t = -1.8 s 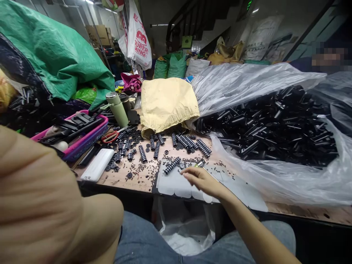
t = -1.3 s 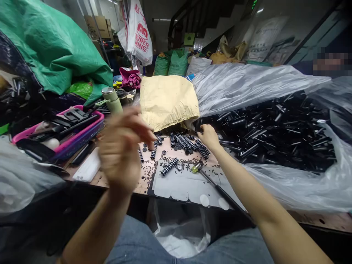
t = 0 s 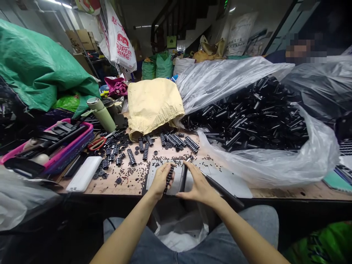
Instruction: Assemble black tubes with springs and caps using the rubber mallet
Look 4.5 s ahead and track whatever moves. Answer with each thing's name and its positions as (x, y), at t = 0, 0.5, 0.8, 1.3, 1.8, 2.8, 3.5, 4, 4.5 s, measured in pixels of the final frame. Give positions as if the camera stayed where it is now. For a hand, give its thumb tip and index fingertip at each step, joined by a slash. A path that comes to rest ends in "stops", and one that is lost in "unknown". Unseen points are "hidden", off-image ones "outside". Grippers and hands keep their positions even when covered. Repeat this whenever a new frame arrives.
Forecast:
rubber mallet with yellow-green head: (213, 183) (213, 183) (213, 183) (208, 177) (200, 184) (212, 174) (219, 185) stops
black ribbed spring insert: (169, 177) (171, 184) (173, 184) (177, 179) (175, 176) (187, 235) stops
black plastic tube: (183, 178) (175, 183) (176, 184) (181, 177) (179, 174) (187, 233) stops
black ribbed spring insert: (146, 152) (146, 152) (146, 152) (146, 152) (146, 152) (145, 149) (163, 169) (163, 162) (172, 183)
black plastic tube: hidden hidden hidden hidden hidden hidden (232, 139) (189, 176) (175, 183)
left hand: (174, 164)/(177, 164) (174, 165)/(178, 168) (176, 165)/(181, 167) (176, 182)/(183, 174) (180, 183)/(182, 171) (153, 151)/(151, 146) (158, 176)/(157, 167) (167, 161)/(168, 155) (174, 163)/(180, 162)
right hand: (178, 193)/(182, 160) (172, 207)/(177, 164) (175, 199)/(179, 165) (205, 179)/(209, 178) (204, 193)/(205, 200) (214, 174)/(218, 178) (222, 142)/(236, 126) (184, 194)/(189, 158) (171, 206)/(176, 164)

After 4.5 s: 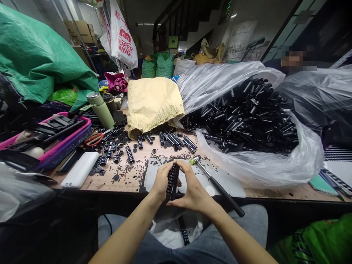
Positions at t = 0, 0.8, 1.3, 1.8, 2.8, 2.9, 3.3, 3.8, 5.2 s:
rubber mallet with yellow-green head: (217, 185) (217, 185) (217, 185) (217, 185) (186, 190) (196, 178) (210, 170) (222, 181) (222, 181)
black ribbed spring insert: (171, 181) (178, 182) (180, 182) (184, 177) (177, 179) (182, 174) hidden hidden hidden
black plastic tube: (175, 181) (180, 183) (181, 182) (186, 176) (178, 179) (186, 173) hidden hidden hidden
black ribbed spring insert: (149, 138) (149, 138) (149, 138) (149, 138) (149, 138) (149, 138) (148, 137) (165, 145) (177, 176)
black plastic tube: hidden hidden hidden hidden hidden hidden hidden (210, 134) (181, 175)
left hand: (174, 162)/(179, 161) (184, 166)/(188, 171) (184, 165)/(188, 172) (184, 179)/(188, 168) (186, 183)/(189, 173) (186, 182)/(190, 176) (150, 141)/(156, 140) (169, 145)/(170, 145) (181, 158)/(184, 161)
right hand: (170, 204)/(177, 163) (175, 198)/(183, 165) (174, 199)/(184, 166) (184, 183)/(189, 164) (188, 190)/(189, 197) (197, 181)/(198, 189) (211, 164)/(213, 165) (207, 129)/(208, 136) (178, 196)/(184, 156)

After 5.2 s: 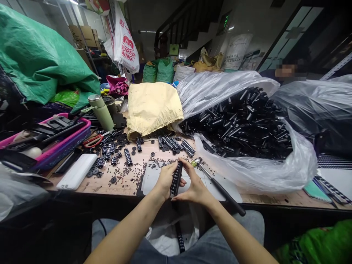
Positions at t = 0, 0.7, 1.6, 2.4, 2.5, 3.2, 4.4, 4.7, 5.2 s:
rubber mallet with yellow-green head: (219, 187) (219, 187) (206, 187) (214, 186) stops
black ribbed spring insert: (139, 145) (139, 145) (139, 145) (139, 145) (136, 142) (151, 154) (173, 179) (174, 183) (182, 178)
black plastic tube: hidden hidden hidden hidden hidden (204, 143) (178, 178) (178, 182) (184, 176)
left hand: (179, 162)/(182, 165) (182, 175)/(183, 165) (187, 192)/(186, 175) (160, 157)/(159, 150) (142, 141)/(138, 138) (155, 149)/(154, 143) (176, 162)/(179, 163) (179, 165)/(182, 167) (182, 181)/(184, 169)
right hand: (175, 200)/(182, 159) (178, 184)/(181, 165) (207, 194)/(206, 203) (198, 197)/(199, 201) (178, 229)/(180, 229) (206, 156)/(203, 158) (172, 202)/(180, 161) (175, 202)/(182, 163) (183, 187)/(188, 168)

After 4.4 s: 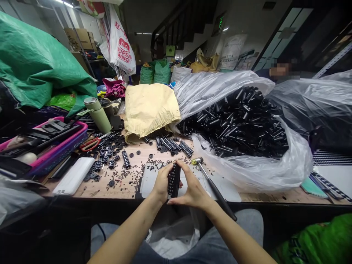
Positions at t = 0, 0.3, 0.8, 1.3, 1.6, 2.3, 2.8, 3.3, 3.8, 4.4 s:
rubber mallet with yellow-green head: (213, 186) (213, 186) (213, 186) (204, 193) (206, 184) (184, 196) (206, 178) (214, 186) stops
black ribbed spring insert: (172, 180) (173, 185) (180, 179) (177, 178) (172, 182) (171, 181) hidden hidden hidden hidden
black ribbed spring insert: (126, 159) (126, 159) (126, 159) (126, 159) (126, 159) (126, 159) (125, 157) (144, 152) (171, 168) (171, 186)
black plastic tube: hidden hidden hidden hidden hidden hidden hidden (207, 143) (182, 176) (176, 183)
left hand: (174, 163)/(178, 164) (177, 166)/(180, 168) (181, 182)/(183, 170) (174, 181)/(181, 174) (190, 193)/(186, 174) (185, 187)/(187, 175) (136, 153)/(131, 150) (151, 151)/(149, 149) (179, 167)/(177, 165) (178, 168)/(180, 166)
right hand: (171, 204)/(179, 162) (174, 204)/(180, 164) (182, 189)/(186, 169) (210, 196)/(210, 203) (207, 196)/(204, 203) (186, 198)/(188, 206) (207, 172)/(210, 173) (204, 148)/(204, 152) (179, 195)/(181, 158) (171, 204)/(179, 165)

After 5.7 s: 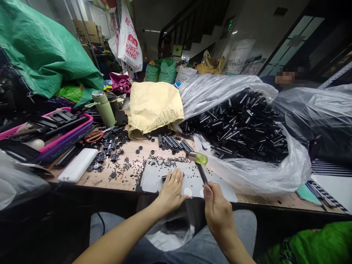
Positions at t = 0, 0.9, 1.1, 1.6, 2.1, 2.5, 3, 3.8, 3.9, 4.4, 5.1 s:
rubber mallet with yellow-green head: (205, 181) (205, 169) (213, 182) (213, 182) (213, 182) (213, 182) (213, 182) (211, 180) (210, 179) (195, 183) (205, 179)
black ribbed spring insert: hidden hidden (146, 137) (166, 154) (172, 163) (172, 174) (172, 182) (178, 176) (178, 176) (171, 178) (171, 232)
black plastic tube: hidden hidden hidden (204, 140) (181, 169) (184, 173) (176, 181) (181, 175) (181, 175) (169, 178) (171, 231)
left hand: (185, 191)/(183, 174) (148, 133)/(147, 134) (150, 137)/(150, 136) (170, 157)/(170, 154) (184, 167)/(179, 168) (175, 163)/(179, 163) (177, 164)/(181, 168) (174, 179)/(182, 174) (174, 179)/(180, 173) (189, 195)/(187, 174) (164, 138)/(162, 135)
right hand: (202, 190)/(199, 191) (201, 167)/(203, 165) (209, 143)/(210, 140) (201, 141)/(200, 142) (185, 157)/(180, 162) (179, 180)/(185, 162) (175, 197)/(179, 164) (206, 180)/(210, 179) (212, 182)/(213, 186) (192, 188)/(189, 192) (202, 176)/(204, 180)

